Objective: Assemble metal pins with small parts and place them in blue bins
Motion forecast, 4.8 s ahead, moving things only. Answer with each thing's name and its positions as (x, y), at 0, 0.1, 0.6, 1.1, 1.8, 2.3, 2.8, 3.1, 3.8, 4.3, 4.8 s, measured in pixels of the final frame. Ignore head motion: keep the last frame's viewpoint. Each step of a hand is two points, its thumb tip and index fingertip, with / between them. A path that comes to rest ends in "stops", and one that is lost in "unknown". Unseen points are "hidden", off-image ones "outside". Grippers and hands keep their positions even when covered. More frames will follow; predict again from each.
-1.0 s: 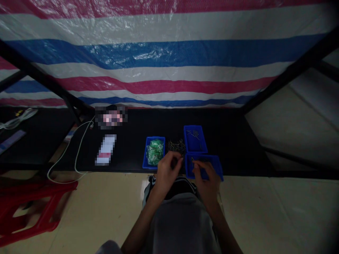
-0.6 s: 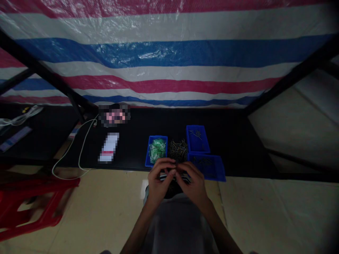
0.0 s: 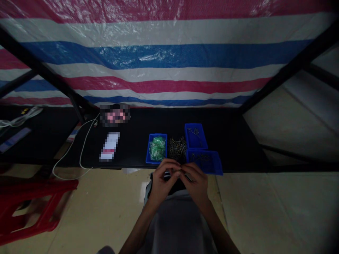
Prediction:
left hand: (179, 172)/(180, 169) (180, 173)/(180, 171) (174, 160)/(175, 157) (178, 154)/(180, 154) (179, 166)/(180, 166) (173, 164)/(174, 162) (176, 164)/(177, 160) (175, 158)/(176, 156) (177, 155)/(177, 156) (171, 166)/(172, 166) (170, 166)/(172, 165)
right hand: (180, 170)/(178, 170) (181, 171)/(179, 171) (208, 161)/(212, 169) (200, 159)/(199, 163) (180, 166)/(176, 166) (175, 163)/(172, 160) (181, 162)/(179, 162) (205, 163)/(208, 162) (197, 162)/(195, 162) (173, 166)/(169, 163) (172, 168)/(170, 166)

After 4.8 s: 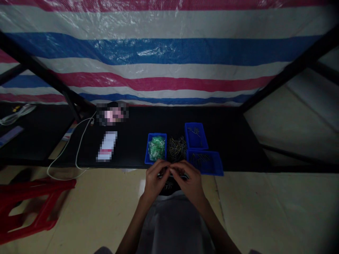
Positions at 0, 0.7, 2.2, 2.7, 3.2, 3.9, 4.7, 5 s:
metal pin: hidden hidden hidden hidden hidden (179, 165) (172, 173) (175, 171)
left hand: (170, 168)/(172, 167) (180, 159)/(181, 158) (179, 167)/(181, 166) (183, 163)/(182, 159) (178, 164)/(179, 160) (179, 170)/(180, 167) (172, 173)/(171, 172) (173, 172)/(174, 171)
right hand: (173, 169)/(170, 168) (213, 159)/(214, 152) (194, 163)/(193, 159) (205, 160)/(203, 155) (198, 161)/(196, 159) (183, 166)/(180, 164) (174, 173)/(172, 173) (178, 173)/(177, 173)

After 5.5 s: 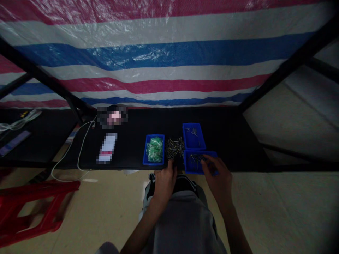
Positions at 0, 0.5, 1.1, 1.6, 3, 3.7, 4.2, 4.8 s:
left hand: (173, 168)/(172, 162) (172, 168)/(172, 168) (172, 172)/(172, 170) (173, 173)/(174, 172) (179, 165)/(179, 160) (177, 168)/(179, 168) (174, 169)/(173, 170) (173, 172)/(173, 172)
right hand: (203, 161)/(204, 156) (193, 162)/(191, 157) (175, 170)/(172, 169) (177, 172)/(173, 170) (199, 155)/(198, 156) (192, 162)/(190, 159) (177, 170)/(172, 167) (175, 170)/(171, 169)

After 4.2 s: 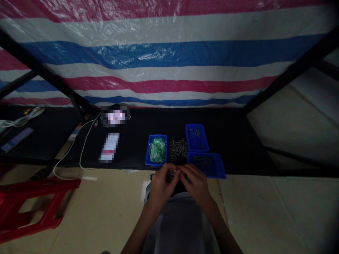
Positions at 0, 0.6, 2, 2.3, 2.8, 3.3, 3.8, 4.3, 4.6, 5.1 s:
metal pin: hidden hidden hidden hidden hidden (183, 162) (174, 170) (177, 173) (178, 170) (191, 149)
left hand: (178, 171)/(176, 171) (177, 173)/(177, 173) (185, 163)/(186, 159) (184, 162)/(185, 156) (182, 160)/(181, 159) (182, 166)/(183, 166) (175, 171)/(174, 171) (174, 174)/(174, 175) (177, 171)/(176, 171) (177, 174)/(179, 176)
right hand: (180, 171)/(175, 169) (178, 172)/(174, 170) (207, 149)/(207, 148) (206, 151)/(207, 150) (207, 152)/(206, 152) (189, 166)/(183, 159) (178, 172)/(173, 167) (178, 173)/(173, 169) (180, 171)/(176, 169) (192, 148)/(192, 148)

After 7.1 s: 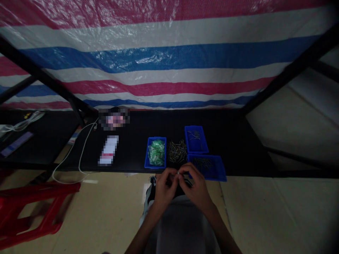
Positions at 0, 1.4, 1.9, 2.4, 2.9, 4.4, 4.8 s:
metal pin: (178, 174) (175, 171) (176, 173) (198, 146) hidden hidden hidden
left hand: (178, 174)/(178, 175) (175, 171)/(175, 170) (176, 172)/(175, 172) (175, 175)/(176, 172) (180, 166)/(181, 164) (176, 171)/(177, 170) (177, 173)/(178, 173)
right hand: (181, 174)/(180, 175) (178, 172)/(176, 171) (178, 174)/(177, 174) (199, 146)/(199, 141) (198, 156)/(196, 153) (178, 171)/(177, 171) (178, 172)/(178, 173)

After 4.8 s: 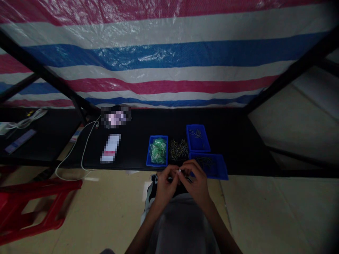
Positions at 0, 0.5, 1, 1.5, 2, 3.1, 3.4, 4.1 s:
metal pin: (179, 170) (180, 174) (200, 139) hidden hidden hidden hidden hidden
metal pin: hidden hidden hidden hidden (181, 169) (183, 174) (184, 173) (198, 161)
left hand: (178, 171)/(180, 171) (179, 175)/(180, 175) (180, 172)/(181, 170) (182, 165)/(184, 162) (180, 169)/(180, 169) (182, 175)/(181, 174) (182, 173)/(182, 172) (184, 169)/(186, 162)
right hand: (180, 170)/(180, 171) (182, 175)/(181, 175) (203, 141)/(205, 135) (209, 152)/(207, 150) (191, 169)/(187, 165) (182, 174)/(180, 173) (182, 172)/(180, 171) (201, 165)/(205, 170)

